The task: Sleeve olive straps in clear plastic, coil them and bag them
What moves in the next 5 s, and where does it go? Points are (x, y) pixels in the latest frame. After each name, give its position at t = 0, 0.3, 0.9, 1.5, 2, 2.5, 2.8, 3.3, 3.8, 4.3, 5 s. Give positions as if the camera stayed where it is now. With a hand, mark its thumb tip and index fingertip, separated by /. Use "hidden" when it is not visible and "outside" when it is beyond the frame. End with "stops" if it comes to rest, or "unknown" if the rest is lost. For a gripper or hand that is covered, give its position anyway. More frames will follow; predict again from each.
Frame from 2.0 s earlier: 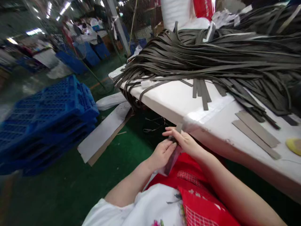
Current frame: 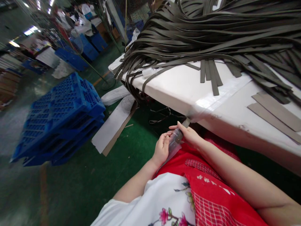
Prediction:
olive strap: (179, 133) (181, 132) (184, 129) (181, 131) (181, 134) (176, 136) (174, 133) (175, 134) (173, 138) (176, 135) (177, 133)
clear plastic sleeve: (173, 148) (174, 142) (178, 136) (176, 140) (167, 148) (172, 145) (169, 146) (170, 149) (162, 154) (165, 150) (172, 146)
left hand: (168, 137)/(171, 135) (178, 144)/(173, 135) (179, 140)/(178, 139) (178, 129)/(171, 126) (170, 138)/(171, 149) (170, 135)/(172, 145) (169, 131)/(172, 142) (170, 133)/(173, 144) (163, 142)/(165, 151) (165, 142)/(166, 151) (172, 134)/(175, 142)
right hand: (177, 122)/(170, 128) (182, 118)/(174, 123) (185, 116)/(177, 121) (181, 120)/(171, 124) (187, 113)/(190, 123) (179, 119)/(180, 131) (173, 121)/(174, 132) (173, 122)/(170, 134) (184, 116)/(182, 127) (185, 115)/(184, 127) (182, 117)/(181, 129)

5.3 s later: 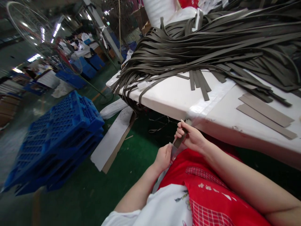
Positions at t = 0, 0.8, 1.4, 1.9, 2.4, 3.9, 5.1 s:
olive strap: (178, 142) (173, 132) (203, 112) (239, 102) hidden hidden hidden
clear plastic sleeve: (173, 154) (168, 148) (180, 144) (196, 138) (207, 152) hidden hidden
left hand: (171, 144)/(174, 153) (164, 137)/(173, 143) unknown
right hand: (180, 121)/(180, 128) (170, 103)/(165, 116) (204, 62)/(186, 92) unknown

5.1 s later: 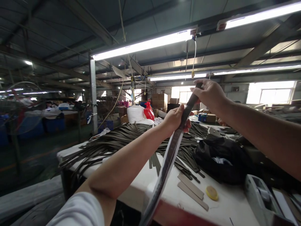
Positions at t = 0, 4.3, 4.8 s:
olive strap: (173, 148) hidden (146, 155)
clear plastic sleeve: (166, 166) hidden (146, 155)
left hand: (183, 104)/(194, 115) outside (86, 224)/outside

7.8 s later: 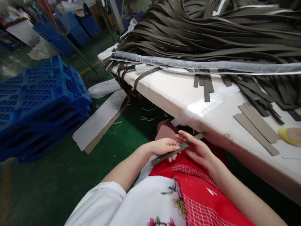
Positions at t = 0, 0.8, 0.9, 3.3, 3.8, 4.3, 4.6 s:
olive strap: (178, 149) (247, 140) (241, 140) (231, 116) (185, 141) (177, 150) (180, 155)
clear plastic sleeve: hidden (194, 111) (195, 110) (169, 133) (157, 137) (161, 140) (177, 129)
left hand: (182, 148)/(176, 154) (190, 110)/(190, 110) (190, 107)/(190, 109) unknown
right hand: (189, 134)/(184, 131) (225, 127)/(217, 124) (220, 126)/(211, 125) (206, 103)/(201, 104) (184, 114)/(184, 125) (169, 126)/(174, 134) (171, 132)/(176, 138)

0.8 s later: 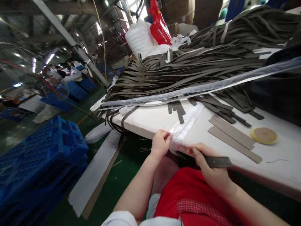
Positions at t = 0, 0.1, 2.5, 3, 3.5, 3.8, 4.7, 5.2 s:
olive strap: (214, 162) (211, 162) (199, 137) (174, 174) (168, 188) (171, 195) (168, 166) (177, 160)
clear plastic sleeve: (175, 137) (175, 136) (151, 172) (145, 178) (150, 180) (163, 162) (155, 163) (158, 170)
right hand: (194, 152)/(187, 151) (190, 152)/(184, 153) (175, 131)/(174, 132) (165, 143)/(169, 154) (154, 162)/(163, 168) (156, 169)/(164, 172) (156, 176)/(160, 179) (162, 165)/(166, 168)

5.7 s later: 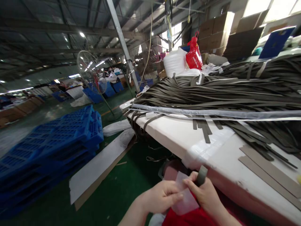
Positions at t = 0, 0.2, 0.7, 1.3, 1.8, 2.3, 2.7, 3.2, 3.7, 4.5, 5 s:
olive strap: (201, 176) (204, 174) (204, 177) (203, 178) (202, 178) (203, 178) (203, 178) (208, 171) (192, 174) (178, 167) (176, 171)
clear plastic sleeve: (184, 196) (188, 192) (186, 194) (191, 198) (193, 196) (178, 177) (180, 180) (182, 195) (182, 191) (179, 176) (178, 178)
olive strap: hidden hidden hidden hidden hidden hidden hidden hidden (201, 128) (206, 128) (207, 123)
left hand: (184, 194)/(178, 204) (190, 199)/(180, 210) (187, 199)/(177, 210) (191, 205)/(183, 216) (190, 198)/(192, 208) (184, 189)/(179, 195) (187, 191)/(181, 197) (184, 209)/(178, 215) (183, 204)/(177, 211) (178, 181)/(177, 192) (178, 188)/(177, 195)
right hand: (183, 178)/(190, 186) (186, 181)/(191, 186) (187, 183)/(191, 188) (185, 188)/(193, 192) (186, 186)/(191, 187) (185, 183)/(189, 189) (187, 181)/(192, 188) (239, 155)/(213, 165) (202, 153)/(184, 161) (204, 132)/(204, 130) (205, 123)/(205, 125)

